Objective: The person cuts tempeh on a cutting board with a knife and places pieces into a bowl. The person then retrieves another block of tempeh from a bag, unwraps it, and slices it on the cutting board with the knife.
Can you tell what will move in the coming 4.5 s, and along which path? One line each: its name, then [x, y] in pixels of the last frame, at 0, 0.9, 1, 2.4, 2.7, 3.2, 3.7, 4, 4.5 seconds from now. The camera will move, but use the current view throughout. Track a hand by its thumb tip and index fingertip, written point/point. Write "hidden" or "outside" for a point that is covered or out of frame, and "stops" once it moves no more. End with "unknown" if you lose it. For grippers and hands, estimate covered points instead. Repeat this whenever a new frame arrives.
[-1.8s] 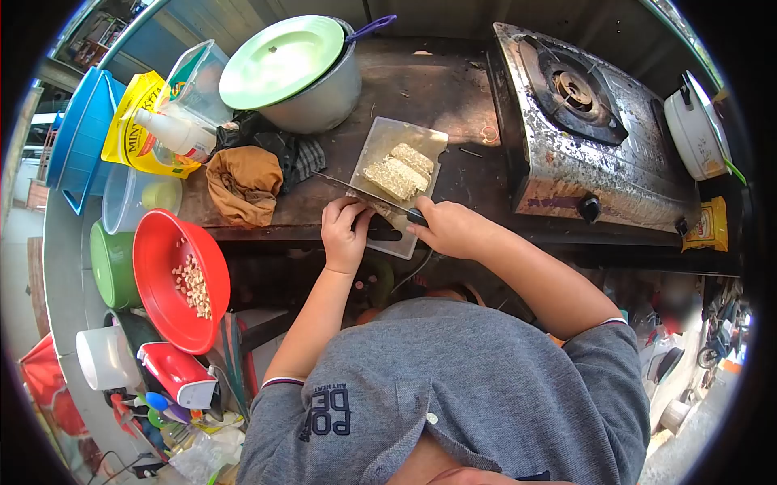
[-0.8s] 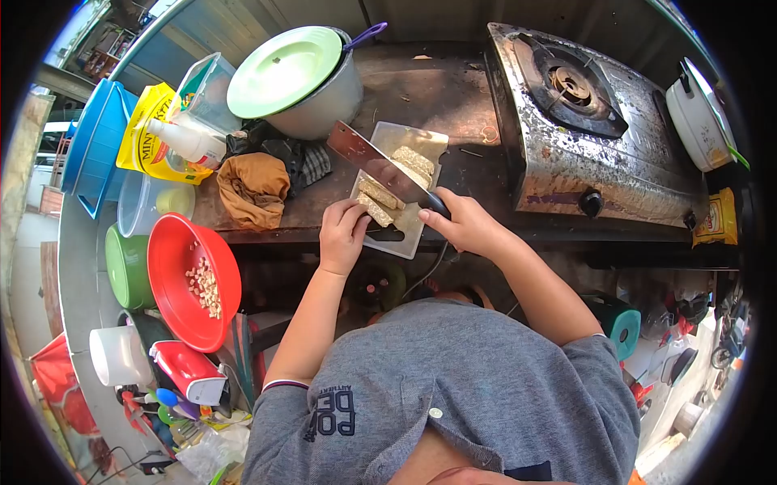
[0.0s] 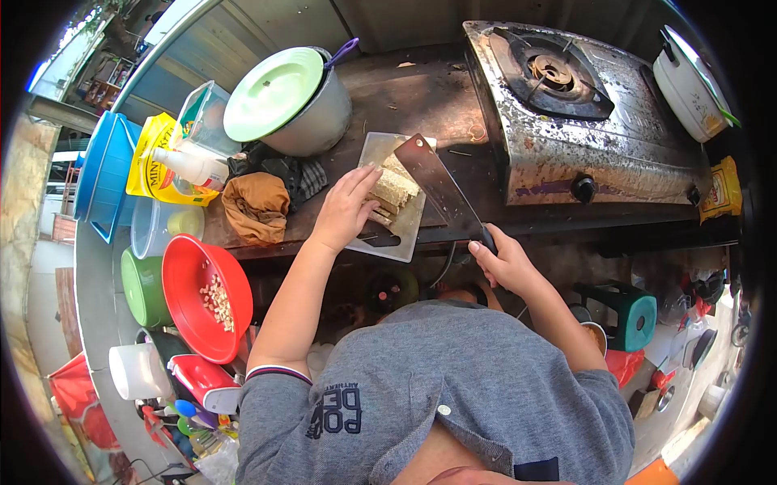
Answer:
cleaver with black handle: [443, 194] [464, 197] [464, 201] [417, 200] [410, 202] [410, 200] [408, 202] [407, 202] [412, 193]
bunch of tempeh slices: [384, 209] [384, 209] [384, 209] [382, 206] [379, 204] [376, 207] [376, 211] [378, 210] [372, 197]
left hand: [375, 202]/[380, 173] [386, 156]/[394, 139] [389, 154]/[398, 139] [388, 220]/[370, 189] [384, 215]/[362, 184] [379, 226]/[347, 186] [377, 235]/[355, 198] [382, 231]/[363, 196] [366, 203]/[358, 194]
right hand: [470, 243]/[472, 241] [483, 251]/[483, 249] [483, 256]/[484, 252] [450, 239]/[467, 231] [442, 243]/[459, 235] [442, 240]/[459, 231] [438, 243]/[454, 233] [437, 243]/[453, 234] [442, 235]/[459, 227]

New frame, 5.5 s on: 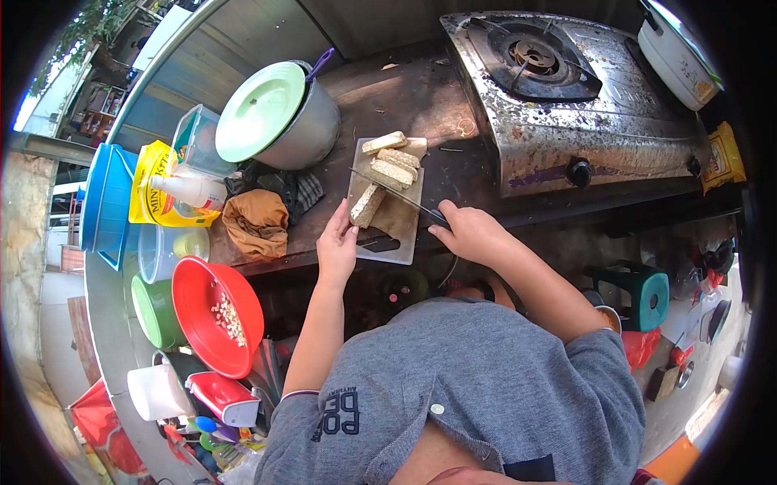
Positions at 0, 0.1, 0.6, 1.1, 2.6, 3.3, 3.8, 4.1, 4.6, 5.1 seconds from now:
cleaver with black handle: [401, 196] [400, 196] [401, 196] [392, 192] [397, 199] [380, 197] [388, 204] [389, 195] [371, 202] [383, 197]
left hand: [357, 228]/[344, 200] [357, 227]/[346, 199] [370, 226]/[355, 202] [374, 207]/[364, 191] [373, 205]/[369, 191] [369, 207]/[366, 196] [369, 210]/[367, 199] [367, 210]/[361, 198] [365, 212]/[363, 200] [363, 215]/[358, 205]
right hand: [433, 229]/[450, 218] [433, 230]/[450, 219] [435, 228]/[450, 217] [434, 229]/[453, 217] [434, 229]/[449, 216] [428, 228]/[437, 214] [428, 236]/[438, 224] [430, 228]/[435, 209] [414, 233]/[423, 219] [419, 227]/[425, 209]

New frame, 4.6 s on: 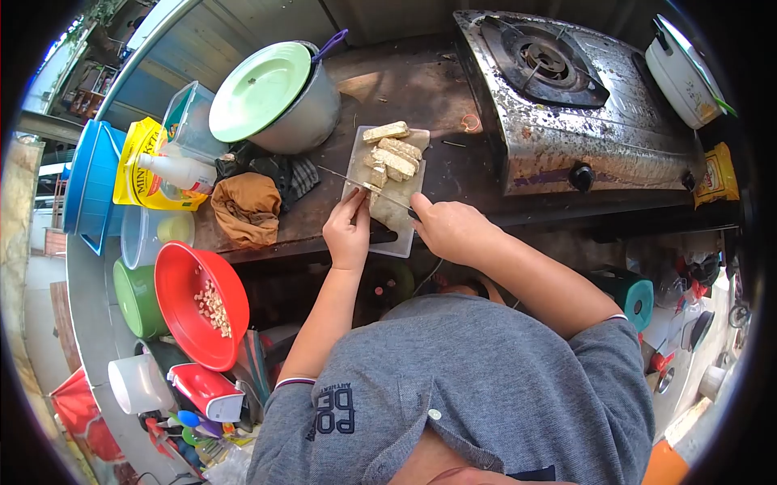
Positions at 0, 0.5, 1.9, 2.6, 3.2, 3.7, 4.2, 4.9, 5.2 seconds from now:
cleaver with black handle: [374, 192] [385, 187] [376, 185] [358, 192] [355, 192] [357, 193] [364, 190] [353, 199] [346, 196]
left hand: [364, 202]/[363, 189] [363, 205]/[358, 194] [362, 211]/[357, 196] [363, 206]/[360, 199] [363, 207]/[359, 202] [361, 205]/[358, 201] [362, 208]/[357, 200] [362, 209]/[357, 206] [362, 210]/[356, 208]
right hand: [417, 225]/[426, 212] [421, 219]/[427, 202] [411, 219]/[422, 205] [396, 221]/[408, 209] [404, 221]/[402, 208] [399, 223]/[400, 207] [396, 220]/[406, 206] [392, 230]/[406, 216] [387, 225]/[399, 213]

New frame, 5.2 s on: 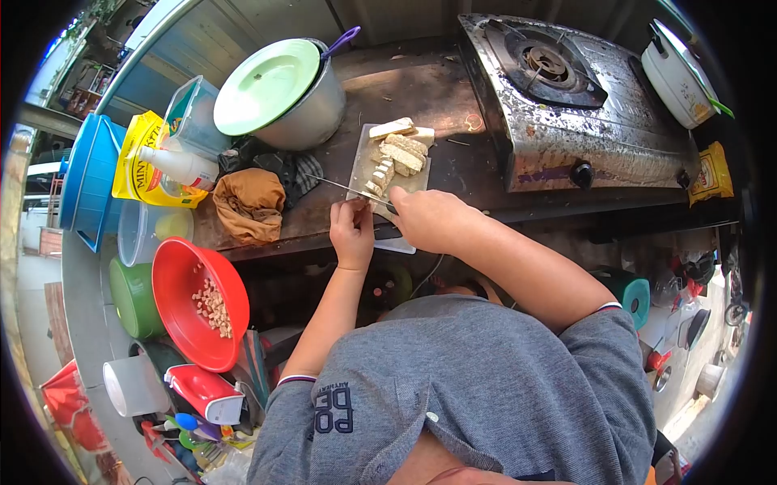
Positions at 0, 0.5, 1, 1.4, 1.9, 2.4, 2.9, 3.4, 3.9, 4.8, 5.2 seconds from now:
cleaver with black handle: [356, 190] [363, 194] [375, 184] [427, 166] [448, 193] [440, 185] [368, 204] [371, 205] [445, 188] [451, 178] [442, 184]
bunch of tempeh slices: [376, 182] [377, 181] [367, 192] [380, 179] [380, 173] [323, 180] [189, 312] hidden hidden hidden hidden
left hand: [368, 206]/[363, 203] [366, 206]/[362, 202] [365, 209]/[351, 193] [392, 185]/[370, 161] [390, 175]/[384, 155] [304, 164]/[304, 154] [182, 306]/[174, 295] [165, 304]/[155, 296] [355, 209]/[340, 188] [381, 202]/[380, 185] [375, 197]/[376, 188]
right hand: [396, 219]/[408, 207] [403, 224]/[414, 213] [405, 218]/[417, 211] [455, 217]/[458, 210] [475, 242]/[479, 230] [464, 234]/[464, 234] [404, 243]/[405, 241] [403, 249]/[405, 248] [467, 241]/[466, 237] [477, 228]/[475, 225] [470, 234]/[467, 229]

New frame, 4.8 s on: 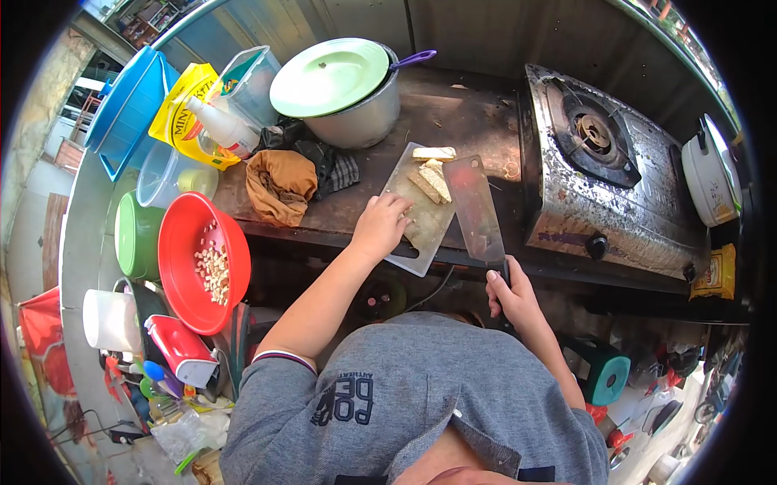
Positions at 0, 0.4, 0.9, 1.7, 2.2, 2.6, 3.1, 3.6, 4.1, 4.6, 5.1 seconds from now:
cleaver with black handle: [478, 218] [470, 221] [450, 224] [412, 228] [334, 244] [343, 249] [330, 255] [332, 259] [325, 257] [325, 258] [346, 261]
small clump of tempeh cubes: [404, 218] [406, 210] [351, 209] [247, 213] hidden hidden hidden hidden hidden hidden hidden
left hand: [407, 221]/[410, 205] [402, 215]/[405, 206] [403, 213]/[407, 208] [243, 217]/[244, 207] [233, 295]/[225, 287] [217, 279]/[213, 272] [213, 282]/[206, 278] [207, 282]/[205, 276] [208, 286]/[204, 284] [200, 293]/[195, 278] [200, 283]/[197, 277]
right hand: [489, 271]/[487, 267] [481, 274]/[480, 269] [462, 275]/[464, 277] [425, 280]/[426, 278] [356, 290]/[362, 289] [361, 296]/[367, 296] [349, 302]/[355, 300] [349, 304]/[356, 301] [345, 303]/[352, 301] [344, 304]/[350, 300] [363, 314]/[370, 304]

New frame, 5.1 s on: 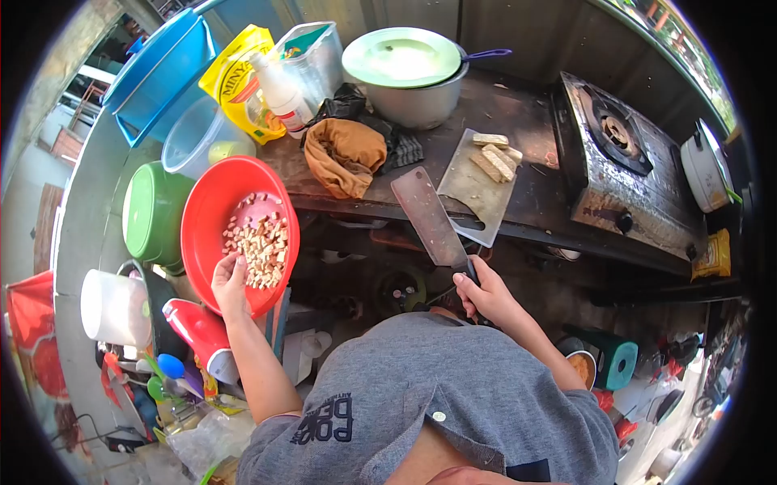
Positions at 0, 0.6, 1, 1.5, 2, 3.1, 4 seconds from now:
cleaver with black handle: [435, 224] [552, 205] [560, 208] [553, 199] [554, 200] [512, 202] [517, 192]
bunch of tempeh slices: [489, 166] [489, 166] [498, 167] [491, 170] [480, 171] [467, 193] [466, 187]
left hand: [240, 259]/[235, 253] [488, 168]/[496, 157] [499, 169]/[509, 159] [490, 179]/[506, 160] [483, 178]/[489, 162] [480, 201]/[475, 175] [471, 198]/[467, 172]
right hand: [455, 275]/[455, 269] [557, 251]/[550, 248] [567, 253]/[560, 245] [562, 245]/[556, 239] [564, 246]/[559, 241] [531, 239]/[540, 236] [539, 228]/[545, 222]

